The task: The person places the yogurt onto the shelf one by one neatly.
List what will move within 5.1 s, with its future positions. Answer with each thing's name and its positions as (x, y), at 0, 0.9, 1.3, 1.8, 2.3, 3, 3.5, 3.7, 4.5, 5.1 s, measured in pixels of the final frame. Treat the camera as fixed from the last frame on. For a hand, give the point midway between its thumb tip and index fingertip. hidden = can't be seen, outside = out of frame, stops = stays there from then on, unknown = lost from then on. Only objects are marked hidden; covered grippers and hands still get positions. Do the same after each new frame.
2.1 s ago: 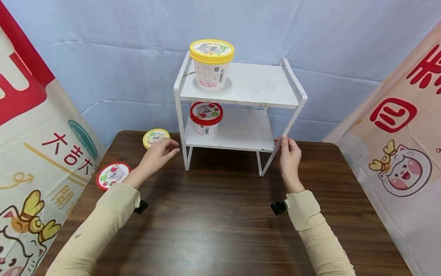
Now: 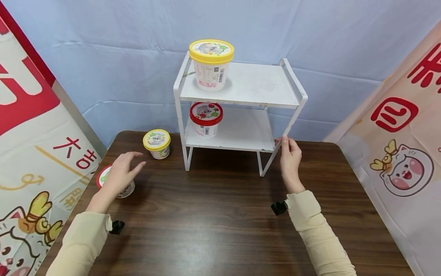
yogurt cup with red lid: (116, 181) (116, 181) (116, 181) (116, 181) (117, 180) (116, 180) (117, 180) (117, 180) (118, 178) (123, 176)
left hand: (149, 159) (129, 165) (121, 167) (115, 175) (114, 179) (119, 181) (122, 180) (121, 180) (120, 179) (125, 178)

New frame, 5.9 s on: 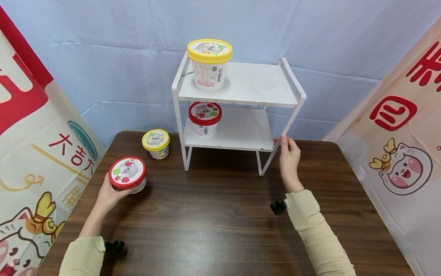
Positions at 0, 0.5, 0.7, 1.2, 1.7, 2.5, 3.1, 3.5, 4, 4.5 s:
yogurt cup with red lid: (129, 175) (132, 174) (134, 174) (139, 174) (144, 173) (152, 173) (159, 171) (166, 170) (177, 172) (183, 171)
left hand: (130, 176) (135, 176) (136, 175) (142, 175) (146, 175) (154, 175) (161, 172) (168, 172) (179, 173) (185, 173)

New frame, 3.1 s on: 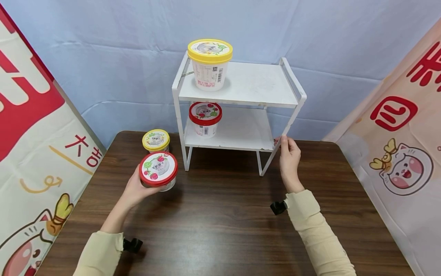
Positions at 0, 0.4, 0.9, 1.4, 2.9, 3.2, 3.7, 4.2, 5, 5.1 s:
yogurt cup with red lid: (159, 171) (166, 170) (177, 172) (183, 171) (203, 164) (205, 161) (210, 156) (216, 150) (223, 140) (225, 139)
left hand: (161, 172) (169, 171) (179, 173) (185, 172) (205, 165) (208, 161) (212, 156) (218, 150) (225, 139) (226, 138)

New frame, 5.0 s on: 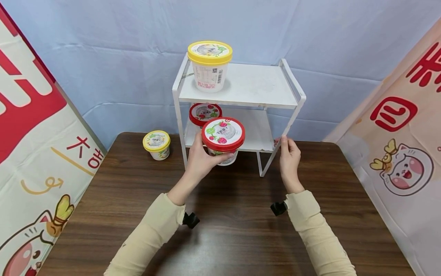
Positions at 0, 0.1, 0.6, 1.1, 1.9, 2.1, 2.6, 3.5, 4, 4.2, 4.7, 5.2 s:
yogurt cup with red lid: (223, 140) (225, 140) (230, 136) (236, 132) (244, 129) (244, 127) (248, 125) stops
left hand: (225, 140) (226, 139) (232, 135) (238, 133) (246, 130) (246, 129) (251, 126) (254, 122) stops

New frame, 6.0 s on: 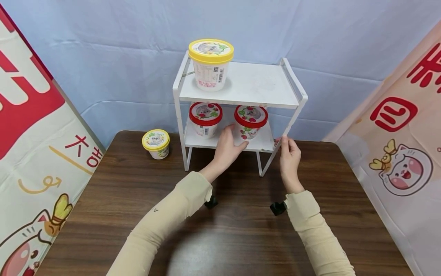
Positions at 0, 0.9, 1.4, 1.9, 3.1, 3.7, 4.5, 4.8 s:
left hand: (247, 134) (249, 163) (237, 176) (227, 181) (211, 182) (200, 178) (184, 168) (180, 162)

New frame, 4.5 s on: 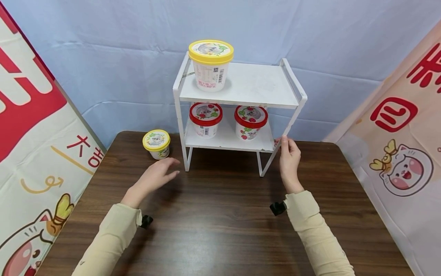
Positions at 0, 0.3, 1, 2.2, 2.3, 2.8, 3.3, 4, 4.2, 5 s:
left hand: (185, 168) (180, 162) (171, 153) (156, 141) (155, 141) (153, 144) (154, 146) (157, 148) (159, 148) unknown

